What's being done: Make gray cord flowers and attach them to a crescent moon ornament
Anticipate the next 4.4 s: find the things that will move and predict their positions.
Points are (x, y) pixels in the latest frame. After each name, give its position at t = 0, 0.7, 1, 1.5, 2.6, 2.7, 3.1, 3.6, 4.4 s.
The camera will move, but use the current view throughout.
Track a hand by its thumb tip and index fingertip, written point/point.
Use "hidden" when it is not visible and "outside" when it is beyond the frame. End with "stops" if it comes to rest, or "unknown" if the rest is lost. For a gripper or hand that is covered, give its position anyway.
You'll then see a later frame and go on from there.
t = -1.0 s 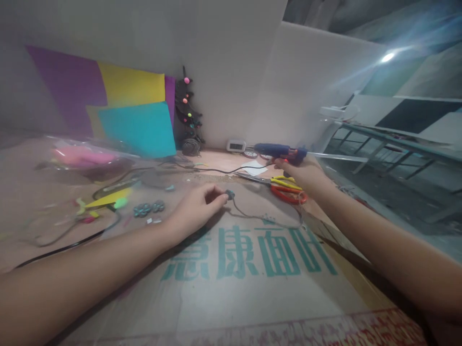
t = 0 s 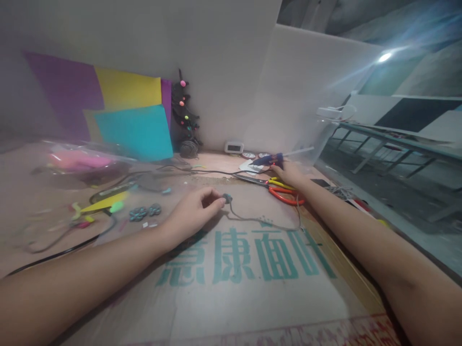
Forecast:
right hand: (272, 165)/(272, 163) (231, 208)/(237, 193) (232, 201)/(233, 197) (236, 201)/(237, 204) (234, 197)/(235, 204) (236, 196)/(235, 203) (237, 200)/(233, 200) (233, 211)/(232, 194) (234, 200)/(233, 203)

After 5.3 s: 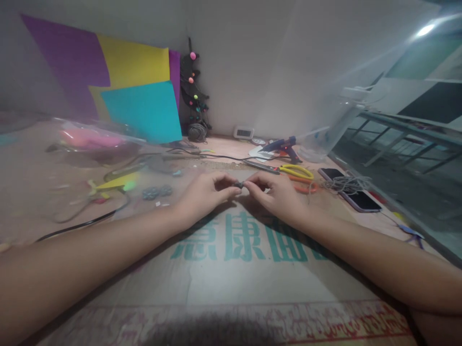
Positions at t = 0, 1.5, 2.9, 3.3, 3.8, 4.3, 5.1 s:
left hand: (239, 190)/(238, 190) (241, 188)/(240, 190) (242, 190)/(242, 193) (238, 186)/(240, 191) (240, 186)/(240, 192) (240, 181)/(236, 190) (242, 186)/(238, 186)

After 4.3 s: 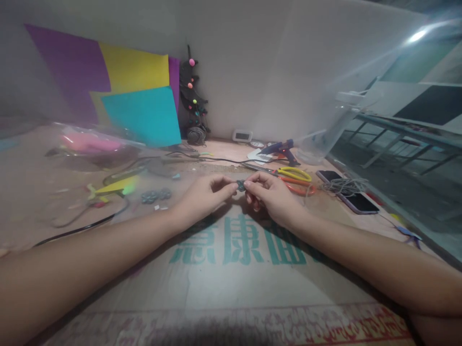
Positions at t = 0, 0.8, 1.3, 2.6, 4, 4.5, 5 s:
blue hot glue gun: (278, 148) (278, 148) (278, 148) (278, 148) (278, 148) (281, 148) (308, 139)
right hand: (241, 182)/(248, 188) (241, 188)/(243, 191) (240, 187)/(244, 191) (250, 181)/(245, 178) (291, 164)/(301, 160) (285, 160)/(286, 157) (289, 153)/(286, 157)

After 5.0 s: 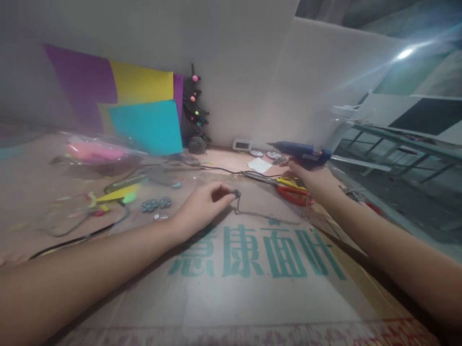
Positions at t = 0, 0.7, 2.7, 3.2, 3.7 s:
blue hot glue gun: (303, 153) (275, 199) hidden (277, 201) hidden
right hand: (287, 163)/(284, 166) (271, 206)/(273, 208) unknown

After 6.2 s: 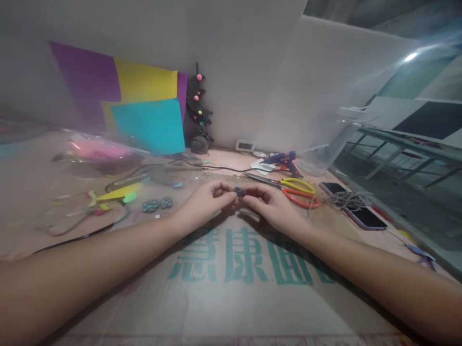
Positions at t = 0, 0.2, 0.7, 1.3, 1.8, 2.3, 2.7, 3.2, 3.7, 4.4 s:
gray cord flower with trailing cord: (240, 192) (242, 197) (240, 196) (239, 195) (239, 196) (239, 198) (241, 198) (243, 199) (245, 200) (242, 195)
left hand: (239, 195)/(233, 196) (240, 201)/(236, 202) (241, 195)/(236, 204) (239, 197)/(234, 206) (240, 198)/(235, 205) (240, 200)/(238, 206) (242, 200)/(238, 206) (242, 201)/(239, 206) (243, 202)/(240, 204) (241, 196)/(236, 201)
right hand: (242, 200)/(238, 193) (244, 200)/(243, 203) (259, 205)/(253, 204) (262, 210)/(253, 214) (262, 210)/(252, 216) (260, 211)/(249, 215) (264, 207)/(254, 204) (252, 199)/(251, 203) (250, 200)/(251, 205) (263, 181)/(268, 187)

